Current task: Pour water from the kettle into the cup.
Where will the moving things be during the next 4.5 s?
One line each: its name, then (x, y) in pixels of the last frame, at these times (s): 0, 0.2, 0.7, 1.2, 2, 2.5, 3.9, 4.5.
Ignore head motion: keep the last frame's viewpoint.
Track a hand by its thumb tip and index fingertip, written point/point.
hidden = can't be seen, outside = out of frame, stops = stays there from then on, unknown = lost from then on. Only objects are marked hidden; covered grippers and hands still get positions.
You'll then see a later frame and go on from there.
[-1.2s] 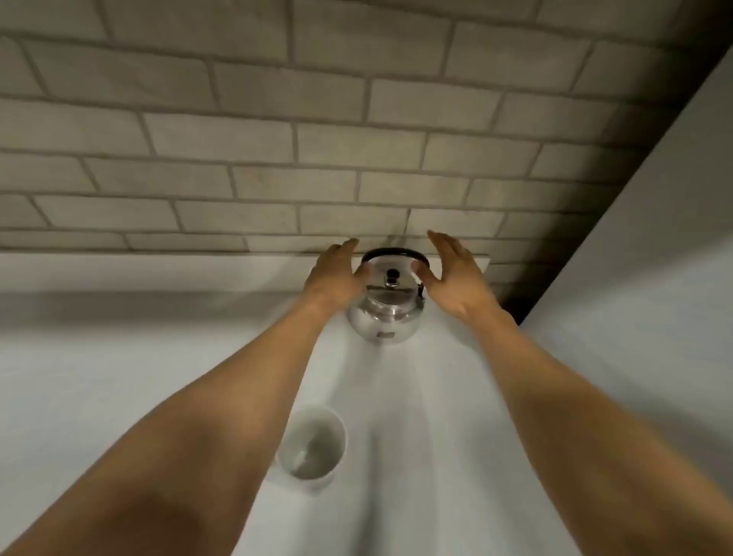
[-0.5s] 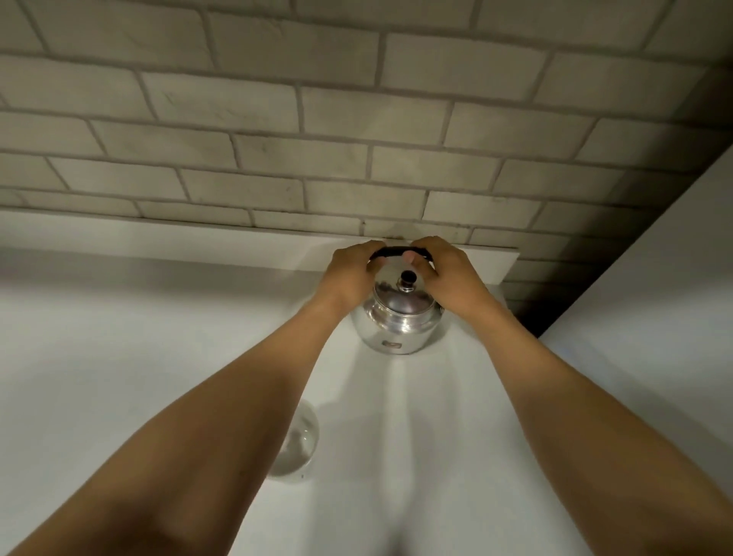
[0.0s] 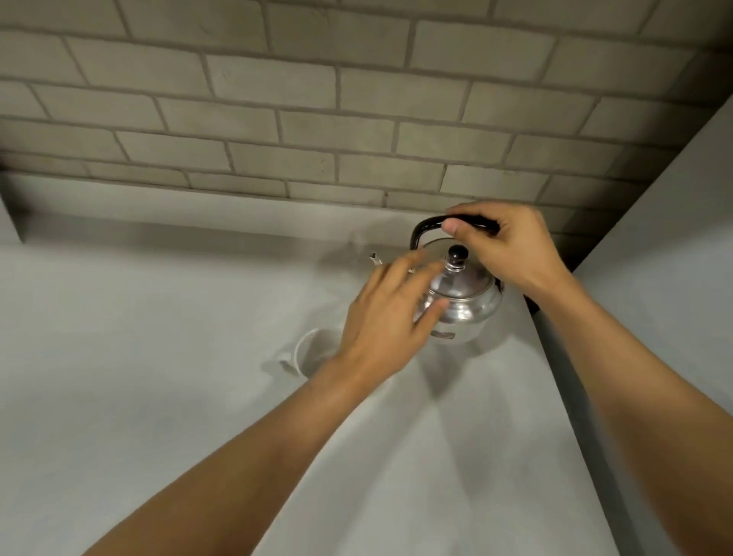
silver kettle with black handle: (455, 289) (460, 325) (455, 364) (452, 378) (448, 358) (448, 349) (458, 338) (454, 336)
left hand: (442, 299)/(438, 263) (444, 336)/(435, 287) (443, 378)/(435, 334) (436, 390)/(424, 344) (435, 375)/(418, 329) (439, 366)/(420, 320) (442, 358)/(417, 314) (437, 355)/(412, 311)
right hand: (449, 221)/(444, 211) (451, 252)/(449, 239) (435, 297)/(433, 281) (399, 309)/(402, 290) (359, 309)/(366, 289) (351, 304)/(360, 281) (340, 297)/(347, 278) (330, 299)/(339, 278)

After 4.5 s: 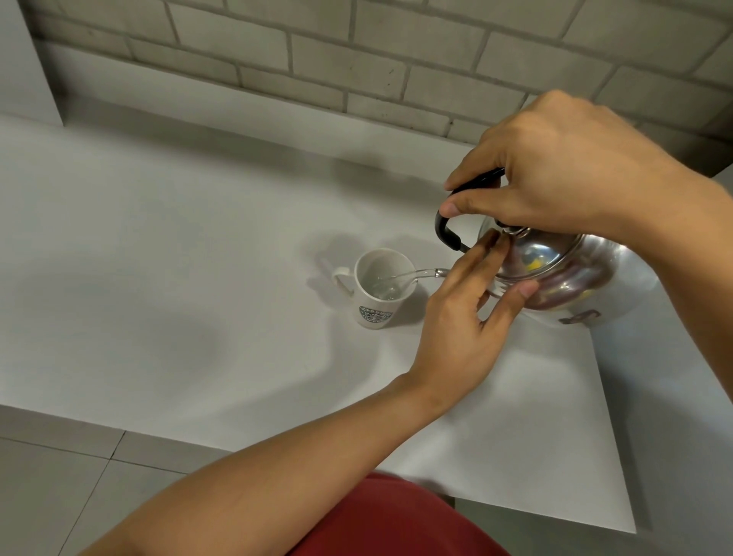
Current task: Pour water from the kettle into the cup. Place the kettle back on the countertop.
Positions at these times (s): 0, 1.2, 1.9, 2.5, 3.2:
silver kettle with black handle: (557, 259) (525, 282) (534, 296) (508, 208) (470, 190)
left hand: (518, 282)/(496, 236) (503, 299)/(492, 254) (499, 241)/(497, 214) (483, 151)/(491, 144) (457, 147)/(457, 145)
right hand: (437, 202)/(436, 186) (470, 210)/(473, 188) (549, 222)/(553, 207) (568, 158)/(572, 136) (514, 160)/(511, 146)

